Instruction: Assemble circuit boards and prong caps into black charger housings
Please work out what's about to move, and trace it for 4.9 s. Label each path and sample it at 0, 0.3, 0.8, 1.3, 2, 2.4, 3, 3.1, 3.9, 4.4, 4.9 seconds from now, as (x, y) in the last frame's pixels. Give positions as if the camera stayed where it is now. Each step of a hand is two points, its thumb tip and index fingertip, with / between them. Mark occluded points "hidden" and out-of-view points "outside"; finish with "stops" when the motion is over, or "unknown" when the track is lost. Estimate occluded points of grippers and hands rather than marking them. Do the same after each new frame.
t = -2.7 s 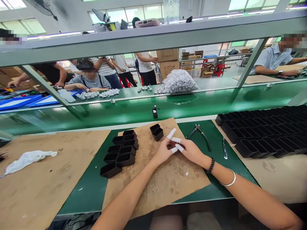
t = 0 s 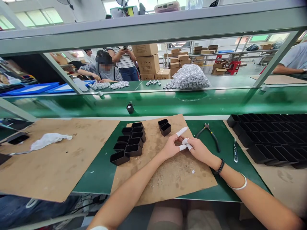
left hand: (187, 147)/(187, 130) (188, 147)/(188, 130) (188, 144)/(188, 136) (189, 143)/(190, 136) (186, 143)/(188, 132) (185, 143)/(185, 141) (181, 142)/(174, 145) (180, 141)/(173, 145) (182, 142)/(184, 143) (182, 142)/(187, 142) (182, 141)/(175, 146)
right hand: (189, 146)/(184, 148) (191, 147)/(188, 149) (192, 145)/(187, 146) (193, 141)/(187, 141) (192, 144)/(190, 145) (192, 144)/(188, 145) (187, 143)/(190, 144) (188, 142)/(194, 145) (188, 141)/(181, 139) (186, 142)/(180, 135) (188, 143)/(190, 145)

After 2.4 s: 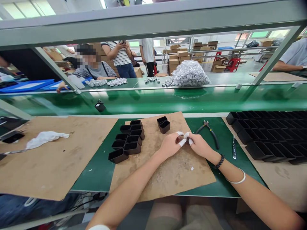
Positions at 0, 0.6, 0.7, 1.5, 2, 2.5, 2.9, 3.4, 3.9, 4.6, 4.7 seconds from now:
left hand: (184, 140)/(184, 138) (180, 140)/(173, 143) (179, 139)/(172, 143) (181, 139)/(184, 141) (181, 139)/(186, 139) (181, 138)/(174, 143) (180, 139)/(172, 143) (180, 138)/(180, 141) (181, 139)/(174, 144) (183, 140)/(178, 144) (179, 136)/(175, 141)
right hand: (191, 141)/(187, 143) (186, 140)/(189, 142) (187, 140)/(193, 143) (187, 139)/(180, 136) (185, 139)/(179, 133) (187, 140)/(189, 143) (187, 140)/(191, 142) stops

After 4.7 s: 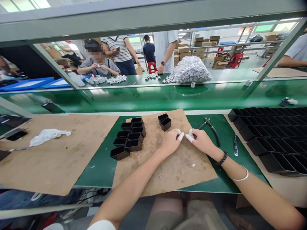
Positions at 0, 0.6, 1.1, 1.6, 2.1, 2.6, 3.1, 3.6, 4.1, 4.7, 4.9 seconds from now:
left hand: (180, 133)/(177, 138) (172, 126)/(172, 132) (174, 127)/(175, 123) (185, 135)/(188, 133) (181, 133)/(183, 124) (178, 134)/(181, 132) (179, 135)/(181, 131) (181, 133)/(184, 130) (183, 138)/(177, 143) (182, 137)/(184, 139) (182, 135)/(184, 138)
right hand: (187, 136)/(194, 139) (187, 136)/(187, 135) (184, 138)/(180, 129) (186, 140)/(186, 142) (185, 140)/(182, 135) (186, 140)/(182, 135) (186, 140)/(181, 135) (187, 139)/(185, 136) (187, 141)/(184, 141) (187, 137)/(186, 140) (187, 136)/(188, 139)

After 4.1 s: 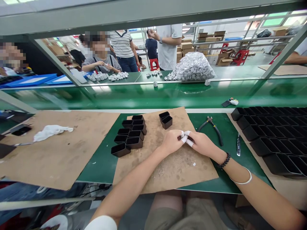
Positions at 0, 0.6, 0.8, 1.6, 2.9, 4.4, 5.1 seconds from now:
left hand: (184, 137)/(178, 142) (183, 136)/(185, 138) (183, 134)/(186, 137) (186, 140)/(186, 138) (182, 139)/(187, 135) (185, 138)/(186, 134) (186, 138)/(188, 136)
right hand: (188, 139)/(185, 139) (188, 136)/(187, 138) (188, 135)/(189, 138) (189, 137)/(190, 142) (188, 137)/(181, 128) (191, 129)/(177, 121) (163, 104)/(163, 100)

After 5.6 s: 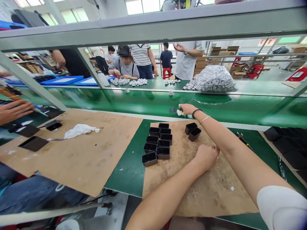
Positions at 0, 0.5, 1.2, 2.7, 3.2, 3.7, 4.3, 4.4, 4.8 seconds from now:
circuit board with wired prong cap: (178, 111) (203, 117) (227, 142) (231, 144) (233, 144) (232, 144) stops
left hand: (215, 155)/(215, 152) (215, 152)/(215, 151) (211, 145)/(210, 150) (200, 132)/(201, 133) (191, 129)/(194, 127) (192, 128)/(196, 126) (194, 129)/(196, 130) (196, 130)/(194, 135) (192, 130)/(196, 128)
right hand: (180, 114)/(180, 110) (208, 119)/(204, 116) (221, 144)/(219, 136) (223, 146)/(218, 139) (224, 146)/(219, 141) stops

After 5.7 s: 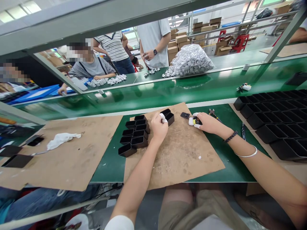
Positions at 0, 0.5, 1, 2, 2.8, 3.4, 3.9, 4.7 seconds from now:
circuit board with wired prong cap: (193, 119) (193, 120) (193, 120) (194, 120) (188, 117) (188, 120) (187, 121) (186, 121)
black charger housing: (170, 119) (170, 119) (170, 119) (176, 120) (181, 122) (178, 121) stops
left hand: (164, 117)/(164, 123) (166, 117)/(167, 120) (168, 116)/(168, 118) (179, 127)/(175, 114) (186, 130)/(182, 115) (185, 128)/(182, 113) stops
right hand: (197, 124)/(195, 121) (197, 124)/(194, 121) (197, 124)/(194, 121) (197, 124)/(195, 122) (187, 128)/(191, 114) (187, 131)/(190, 115) (186, 130)/(188, 116) (186, 133)/(188, 116)

